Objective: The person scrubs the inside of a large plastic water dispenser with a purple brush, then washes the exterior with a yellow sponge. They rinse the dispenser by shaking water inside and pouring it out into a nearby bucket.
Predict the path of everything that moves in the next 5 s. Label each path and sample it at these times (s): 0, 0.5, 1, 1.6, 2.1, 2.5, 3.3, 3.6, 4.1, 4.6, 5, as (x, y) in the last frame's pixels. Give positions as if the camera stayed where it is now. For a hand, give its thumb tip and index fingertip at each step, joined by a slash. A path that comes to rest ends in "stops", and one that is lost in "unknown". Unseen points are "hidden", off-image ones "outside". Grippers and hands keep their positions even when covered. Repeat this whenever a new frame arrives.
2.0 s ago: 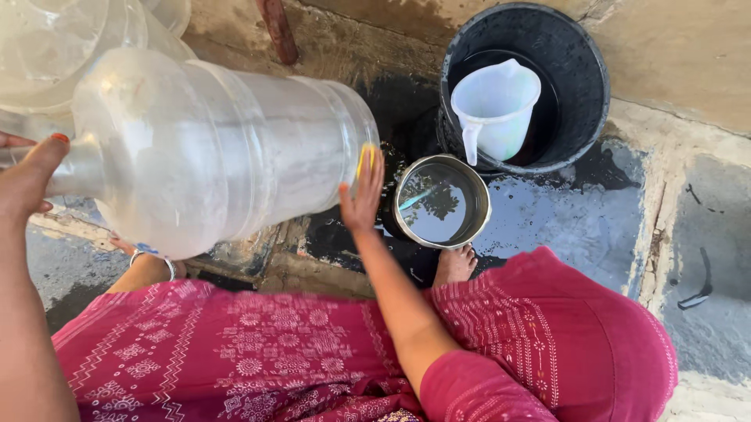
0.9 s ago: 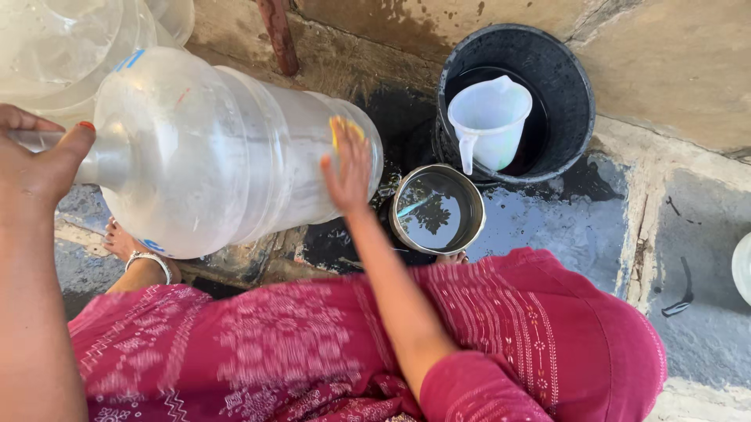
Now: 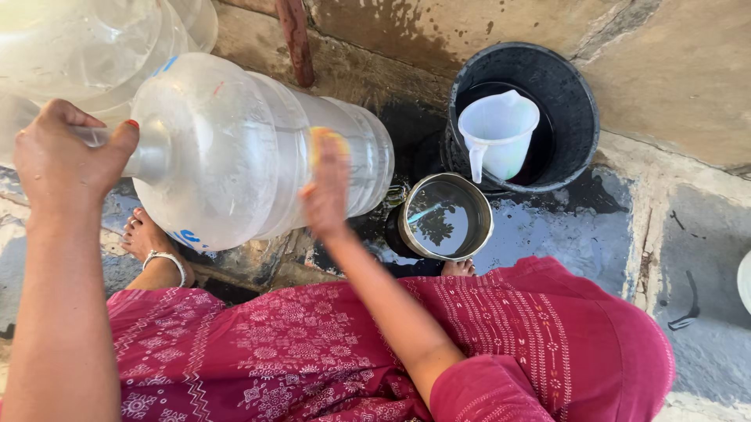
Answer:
large clear water jug with blue lettering: (252, 152) (256, 162) (243, 167) (229, 177) (227, 174) (234, 164) (245, 160) (247, 164) (247, 152) (241, 157) (235, 156)
yellow sponge: (326, 147) (247, 96) (250, 83) (228, 84) (252, 134) (242, 221) (303, 204) (298, 110) (301, 174) (299, 155) (389, 177)
left hand: (127, 134)/(89, 144) (130, 136)/(102, 142) (132, 125)/(105, 131) (165, 128)/(143, 125) (119, 127)/(111, 133) (105, 131)/(93, 134) (103, 136)/(90, 140) (106, 141)/(100, 141) (102, 132)/(94, 134) (82, 148)/(78, 149) (71, 149)/(66, 148)
right hand: (308, 188)/(323, 143) (247, 113)/(242, 65) (242, 78)/(235, 58) (206, 121)/(203, 80) (242, 173)/(253, 119) (215, 282)/(231, 220) (271, 254)/(298, 193) (315, 140)/(305, 97) (286, 240)/(305, 171) (295, 209)/(300, 161) (393, 178)/(390, 169)

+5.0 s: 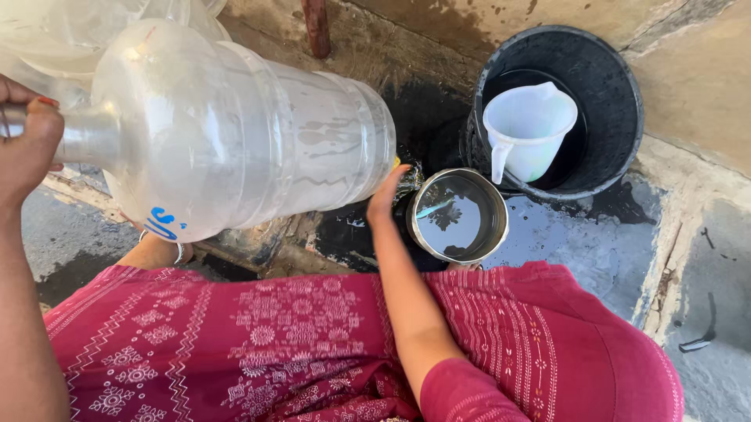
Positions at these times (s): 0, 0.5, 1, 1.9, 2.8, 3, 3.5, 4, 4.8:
large clear water jug with blue lettering: (229, 135) (232, 148) (234, 144) (231, 141) (207, 156) (212, 155) (212, 150) (221, 141) (242, 125)
yellow sponge: (395, 165) (389, 141) (385, 142) (367, 123) (162, 135) (162, 225) (219, 247) (260, 210) (307, 172)
left hand: (46, 120)/(41, 119) (30, 107)/(16, 109) (82, 121)/(42, 118) (124, 120)/(66, 104) (114, 114)/(50, 101) (112, 112)/(52, 101) (116, 111)/(55, 100) (106, 107)/(54, 96) (107, 105)/(67, 105)
right hand: (399, 167)/(397, 155) (403, 137)/(387, 128) (371, 150)/(388, 131) (364, 132)/(370, 112) (150, 223)/(156, 149) (161, 312)/(140, 225) (183, 307)/(215, 243) (221, 266)/(261, 201) (275, 225)/(314, 171)

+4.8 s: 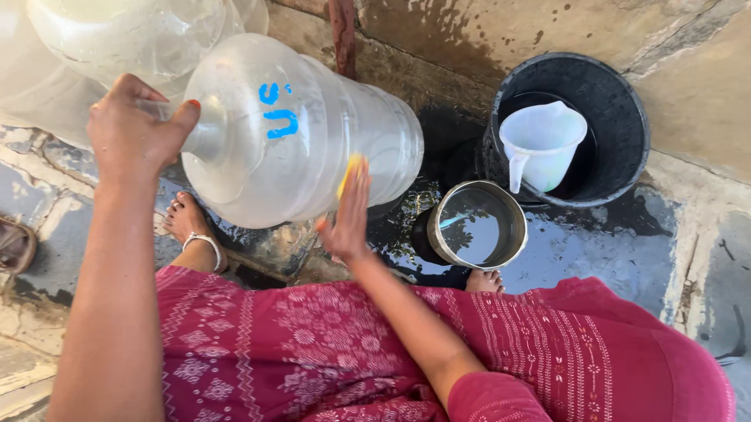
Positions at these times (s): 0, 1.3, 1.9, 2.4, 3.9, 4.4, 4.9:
large clear water jug with blue lettering: (296, 132) (277, 147) (287, 155) (282, 169) (275, 187) (282, 194) (283, 192)
yellow sponge: (351, 175) (418, 143) (346, 122) (418, 158) (386, 206) (390, 202) hidden
left hand: (190, 110)/(156, 110) (151, 136)/(122, 132) (165, 145)/(138, 143) (132, 149)/(100, 157) (343, 162)/(333, 139) stops
right hand: (321, 222)/(356, 174) (407, 153)/(421, 135) (355, 150)/(360, 120) (398, 154)/(410, 156) (406, 185)/(377, 186) (421, 179)/(376, 182) (412, 183)/(376, 185)

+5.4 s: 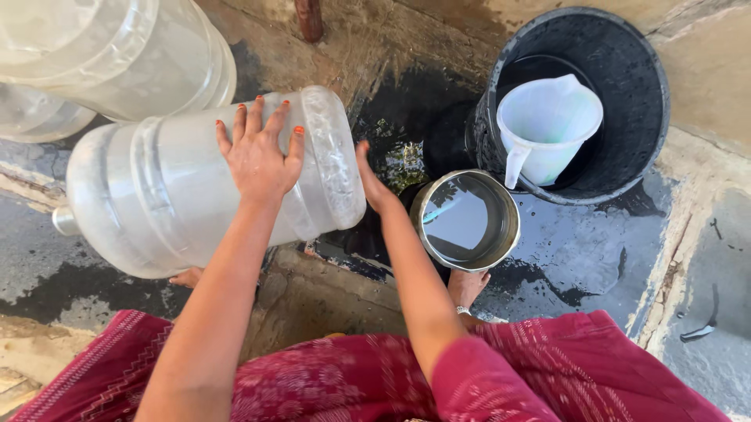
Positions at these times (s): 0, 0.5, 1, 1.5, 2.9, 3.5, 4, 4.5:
large clear water jug with blue lettering: (216, 182) (211, 186) (191, 188) (226, 182) (274, 173) (280, 159) (281, 168) (285, 162)
yellow sponge: hidden hidden (311, 87) (319, 140) (227, 150) (428, 112) (224, 166) (298, 103)
left hand: (299, 131)/(284, 103) (302, 141)/(287, 110) (289, 150)/(284, 113) (261, 131)/(239, 113) (155, 140)/(154, 121) (175, 146)/(143, 144) (180, 153)/(144, 143) (170, 147)/(153, 136)
right hand: (361, 138)/(339, 142) (329, 70)/(324, 89) (321, 49)/(303, 81) (298, 185)/(305, 134) (203, 200)/(208, 184) (398, 109)/(425, 117) (242, 192)/(231, 170) (276, 124)/(284, 106)

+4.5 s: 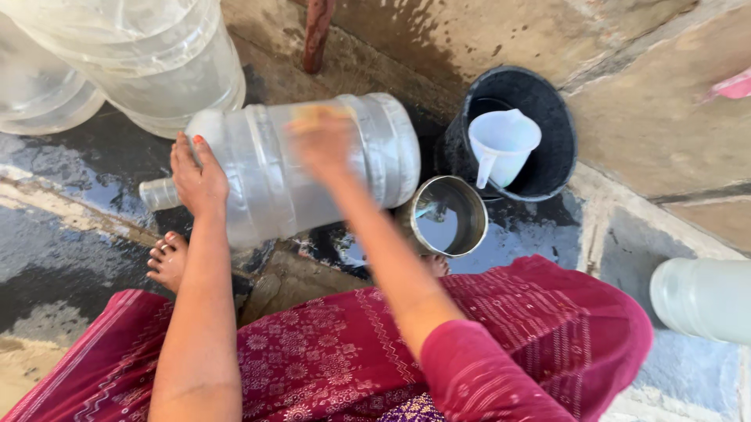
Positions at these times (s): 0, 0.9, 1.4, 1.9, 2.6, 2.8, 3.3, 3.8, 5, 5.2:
yellow sponge: (317, 120) (268, 132) (275, 161) (305, 129) (422, 147) (413, 129) (312, 140) (255, 182) (300, 144) (373, 109)
left hand: (202, 142)/(180, 134) (202, 142)/(181, 138) (203, 143)/(183, 139) (198, 141)/(178, 139) (219, 151)/(183, 138) (226, 153)/(184, 139) (207, 143)/(179, 135) (214, 141)/(189, 133) (196, 153)/(175, 155) (196, 152)/(174, 154)
right hand: (299, 133)/(302, 122) (236, 162)/(249, 131) (244, 201)/(258, 158) (264, 154)/(293, 130) (400, 146)/(418, 147) (388, 127)/(416, 126) (293, 172)/(308, 136) (240, 234)/(252, 182) (279, 185)/(291, 146) (336, 116)/(366, 97)

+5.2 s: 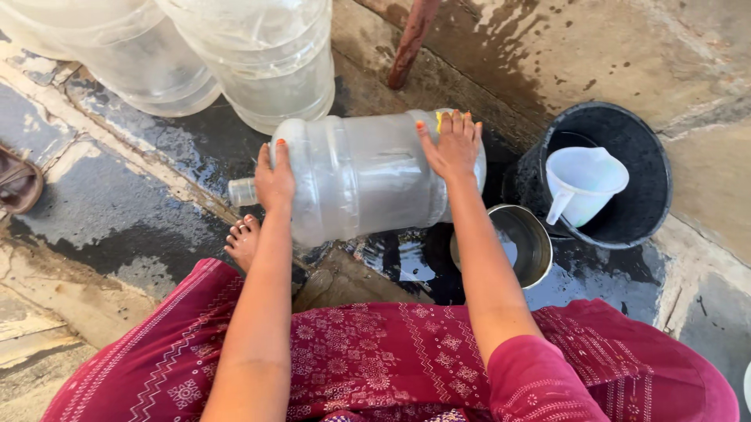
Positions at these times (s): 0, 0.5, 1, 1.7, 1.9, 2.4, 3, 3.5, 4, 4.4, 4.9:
large clear water jug with blue lettering: (370, 176) (373, 174) (374, 175) (371, 172) (373, 174) (376, 178) (375, 171) (375, 183) (375, 175) (380, 175) (375, 161)
yellow sponge: (446, 121) (432, 146) (419, 169) (467, 141) (337, 172) (412, 147) (444, 145) (468, 144) (452, 152) (330, 212) hidden
left hand: (280, 144)/(262, 145) (285, 143)/(265, 144) (286, 145)/(267, 141) (294, 150)/(262, 148) (295, 151)/(265, 149) (298, 150)/(268, 148) (280, 165)/(263, 156) (304, 152)/(272, 140) (305, 143)/(275, 132) (305, 142)/(277, 131) (275, 177)/(263, 161)
right hand: (410, 124)/(441, 109) (303, 114)/(315, 122) (393, 208)/(413, 177) (420, 148)/(461, 134) (315, 212)/(336, 165) (372, 173)/(396, 149) (489, 173)/(489, 170) (426, 152)/(448, 148) (418, 185)/(438, 162) (316, 265)/(325, 215) (487, 164)/(484, 164)

